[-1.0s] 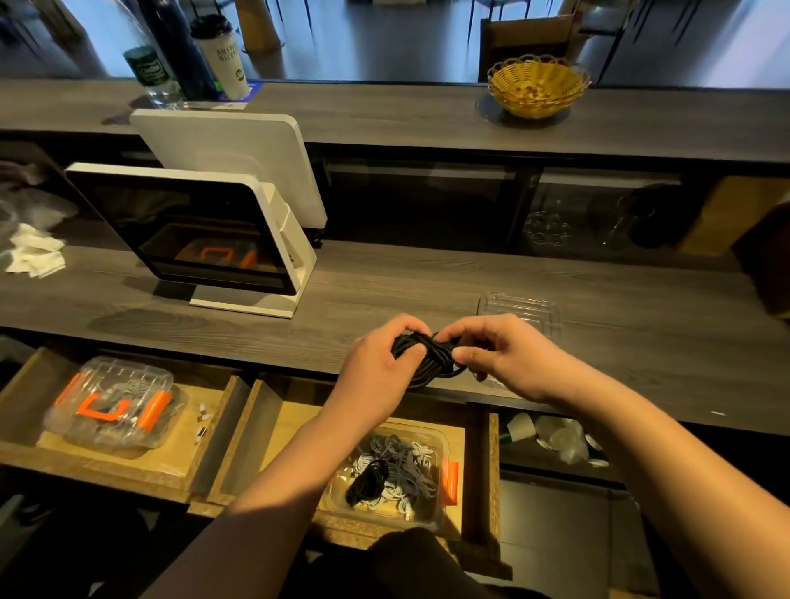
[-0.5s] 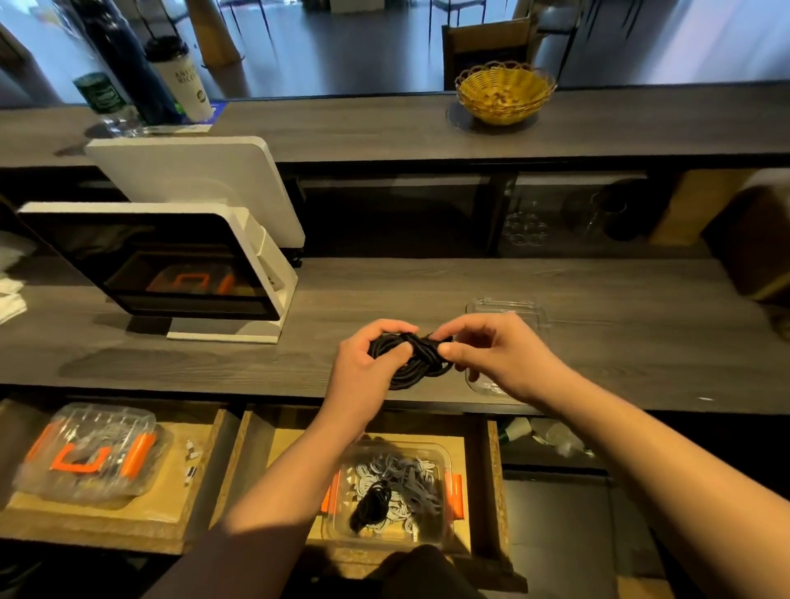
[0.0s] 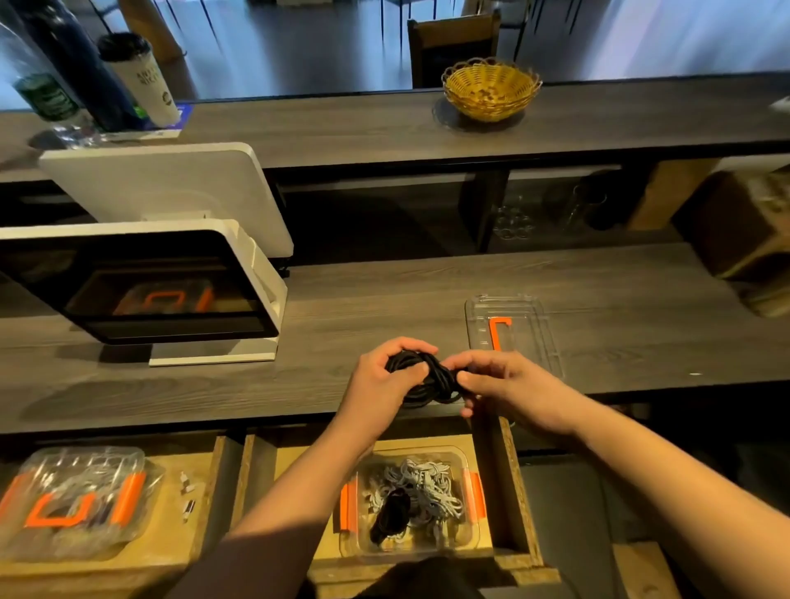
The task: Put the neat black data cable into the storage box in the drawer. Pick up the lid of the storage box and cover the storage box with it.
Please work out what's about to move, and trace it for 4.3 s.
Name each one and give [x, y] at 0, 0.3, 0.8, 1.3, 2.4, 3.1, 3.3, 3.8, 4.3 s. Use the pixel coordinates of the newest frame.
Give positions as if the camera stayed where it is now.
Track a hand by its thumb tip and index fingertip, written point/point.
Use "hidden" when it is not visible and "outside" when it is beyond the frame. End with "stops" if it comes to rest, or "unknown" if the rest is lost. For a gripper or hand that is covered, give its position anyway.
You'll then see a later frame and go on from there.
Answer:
coiled black data cable: [425, 378] [408, 378] [424, 445] [436, 510] [418, 514] stops
clear plastic lid with orange handle: [512, 340] [512, 340] [512, 340] [512, 340] [512, 338] [469, 384] [435, 426] [412, 485] [411, 497]
left hand: [425, 364]/[439, 351] [392, 366]/[404, 353] [404, 433]/[412, 413] [413, 497]/[409, 479] [491, 359]/[476, 352] [416, 355]/[396, 345] [392, 391]/[383, 379] [357, 475]/[353, 461] [361, 487]/[359, 493]
right hand: [460, 381]/[438, 370] [426, 381]/[410, 371] [420, 421]/[423, 417] [434, 489]/[448, 481] [535, 366]/[565, 357] [513, 372]/[505, 365] [478, 393]/[475, 385] [464, 469]/[474, 460] [460, 483]/[469, 466]

